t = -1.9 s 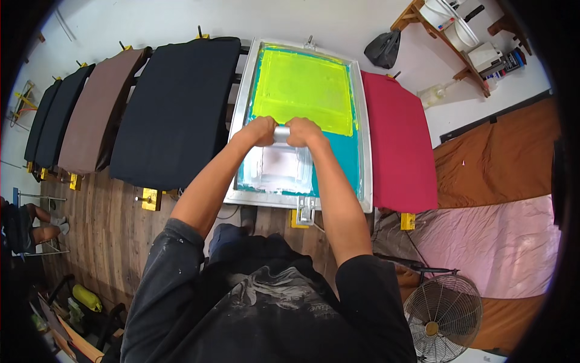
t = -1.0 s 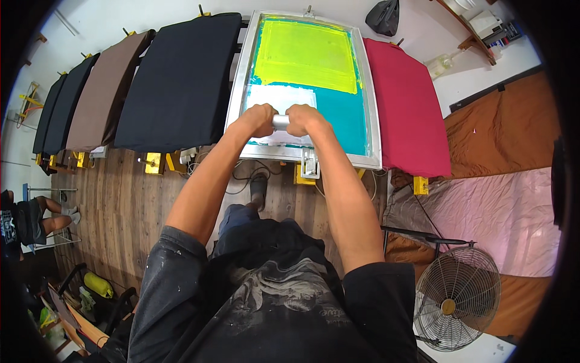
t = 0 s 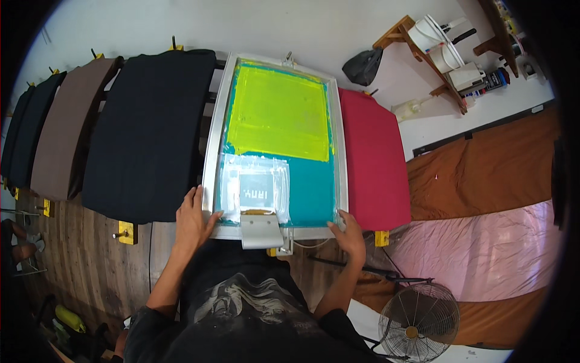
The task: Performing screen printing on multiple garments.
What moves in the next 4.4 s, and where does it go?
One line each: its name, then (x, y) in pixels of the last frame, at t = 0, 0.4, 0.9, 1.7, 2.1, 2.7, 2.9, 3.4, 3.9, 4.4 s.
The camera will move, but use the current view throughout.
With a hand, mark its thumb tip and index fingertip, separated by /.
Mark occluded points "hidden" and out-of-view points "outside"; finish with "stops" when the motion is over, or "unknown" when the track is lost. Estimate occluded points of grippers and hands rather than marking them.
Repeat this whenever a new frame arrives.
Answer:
metal-handled squeegee: (260, 230) (260, 230) (260, 230) (253, 223) (215, 233) (103, 212) (103, 208) (107, 205) (114, 204) (117, 207)
left hand: (217, 214)/(197, 189) (211, 202)/(199, 209) (200, 188)/(198, 202) (189, 177)/(190, 196) (145, 173)/(157, 190) (63, 169)/(80, 181) (65, 168)/(81, 181) (71, 164)/(81, 183) (79, 167)/(89, 181) (82, 170)/(92, 183)
right hand: (330, 223)/(340, 211) (341, 208)/(343, 215) (346, 199)/(336, 205) (357, 203)/(344, 209) (353, 220)/(338, 222) (240, 189)/(234, 196) (232, 181)/(229, 189) (236, 183)/(232, 190) (233, 186)/(233, 194) (234, 190)/(234, 196)

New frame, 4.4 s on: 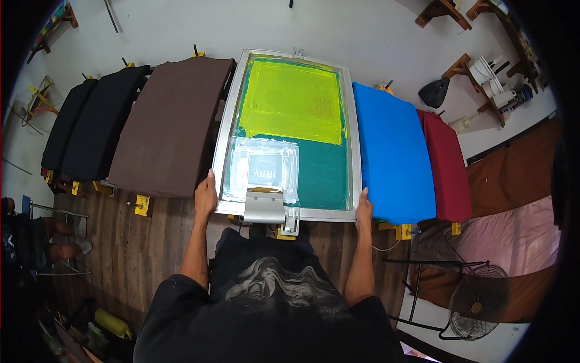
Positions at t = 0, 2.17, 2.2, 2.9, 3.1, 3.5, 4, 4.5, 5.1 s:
metal-handled squeegee: (265, 206) (245, 164) (244, 167) (279, 145) (279, 152) (274, 196) (264, 154) (258, 159) (265, 179)
left hand: (210, 171)/(214, 185) (230, 169)/(243, 161) (230, 173)/(242, 165) (264, 152)/(272, 148) (261, 159)/(273, 153) (255, 201)/(272, 193) (251, 160)/(257, 155) (244, 163)/(256, 157) (253, 181)/(266, 169)
right hand: (366, 187)/(357, 193) (260, 169)/(255, 161) (260, 171)/(255, 164) (290, 155)/(284, 148) (290, 160)/(285, 153) (289, 198)/(283, 193) (276, 162)/(271, 153) (270, 167)/(266, 157) (280, 187)/(274, 172)

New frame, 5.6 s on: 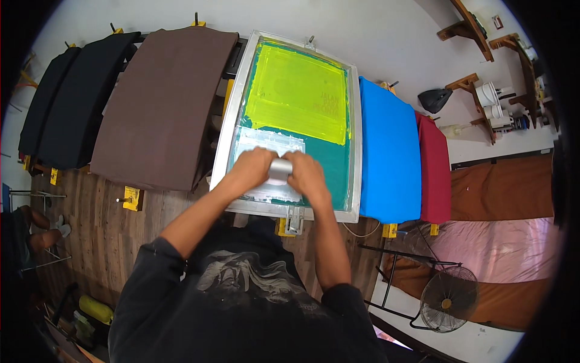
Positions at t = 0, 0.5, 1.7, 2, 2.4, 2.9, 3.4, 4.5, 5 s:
metal-handled squeegee: (281, 168) (275, 183) (281, 165) (278, 193) (283, 167) (278, 195) (275, 175) (279, 200) (283, 162)
left hand: (265, 168)/(274, 163) (262, 183)/(273, 171) (264, 166)/(274, 159) (261, 197)/(274, 182) (266, 169)/(276, 160) (262, 202)/(274, 187) (260, 179)/(272, 166) (262, 204)/(276, 187) (266, 163)/(276, 157)
right hand: (292, 173)/(285, 162) (286, 191)/(281, 176) (292, 171)/(285, 159) (287, 203)/(283, 187) (294, 171)/(287, 160) (290, 202)/(283, 189) (287, 180)/(281, 168) (291, 207)/(283, 190) (294, 166)/(288, 157)

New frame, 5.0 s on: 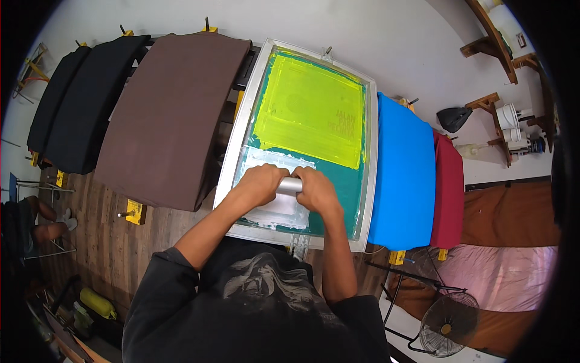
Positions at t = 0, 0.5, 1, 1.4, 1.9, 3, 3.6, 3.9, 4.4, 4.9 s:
metal-handled squeegee: (290, 185) (282, 219) (287, 191) (284, 220) (275, 209) (275, 220) (274, 219) (279, 205) (281, 200) (283, 193)
left hand: (271, 185)/(283, 179) (264, 220)/(277, 210) (270, 189)/(286, 180) (264, 222)/(279, 214) (256, 216)/(275, 197) (257, 221)/(272, 211) (256, 227)/(275, 207) (262, 208)/(277, 197) (263, 200)/(279, 190) (264, 196)/(277, 191)
right hand: (301, 190)/(296, 180) (297, 226)/(288, 211) (300, 197)/(293, 184) (298, 228)/(289, 212) (288, 219)/(283, 202) (290, 228)/(282, 212) (289, 230)/(283, 212) (294, 210)/(287, 199) (294, 206)/(288, 192) (294, 198)/(290, 190)

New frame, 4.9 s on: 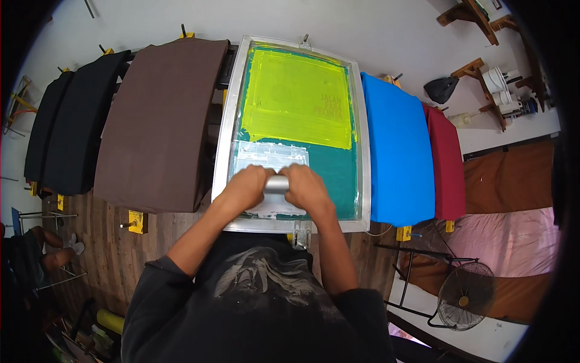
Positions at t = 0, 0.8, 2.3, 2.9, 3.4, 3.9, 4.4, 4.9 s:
metal-handled squeegee: (277, 183) (276, 175) (276, 189) (273, 193) (274, 188) (273, 218) (275, 210) (272, 183)
left hand: (259, 189)/(271, 182) (259, 178)/(273, 171) (260, 191)/(270, 183) (256, 198)/(272, 183) (258, 189)/(273, 178) (257, 222)/(271, 206) (258, 216)/(273, 199) (257, 185)/(270, 175)
right hand: (289, 187)/(284, 180) (291, 181)/(283, 172) (291, 193)/(283, 183) (287, 198)/(281, 186) (289, 190)/(282, 180) (290, 222)/(279, 205) (290, 217)/(281, 201) (288, 185)/(280, 174)

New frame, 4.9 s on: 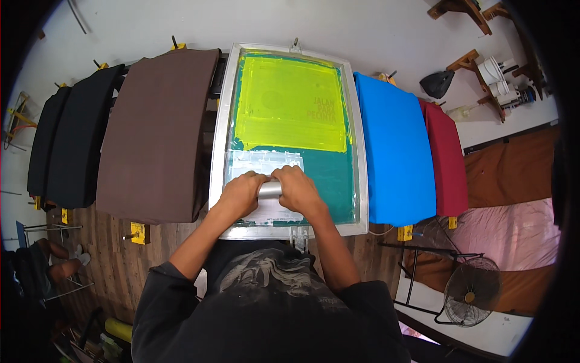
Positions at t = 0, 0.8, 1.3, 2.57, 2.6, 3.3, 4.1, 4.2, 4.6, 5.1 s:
metal-handled squeegee: (269, 190) (258, 200) (281, 178) (268, 218) (268, 212) (269, 212) (276, 201) (276, 185) (275, 214) (274, 195)
left hand: (254, 192)/(267, 181) (240, 208)/(255, 192) (264, 184)/(276, 175) (250, 224)/(266, 204) (250, 220)/(265, 200) (252, 218)/(264, 206) (256, 208)/(265, 199) (258, 188)/(264, 182) (258, 216)/(266, 206) (257, 200)/(267, 187)
right hand: (285, 190)/(277, 180) (274, 203)/(268, 194) (297, 182)/(289, 175) (285, 220)/(275, 206) (286, 215)/(275, 202) (285, 216)/(276, 205) (289, 205)/(280, 195) (290, 188)/(282, 178) (290, 219)/(281, 206) (289, 198)/(280, 188)

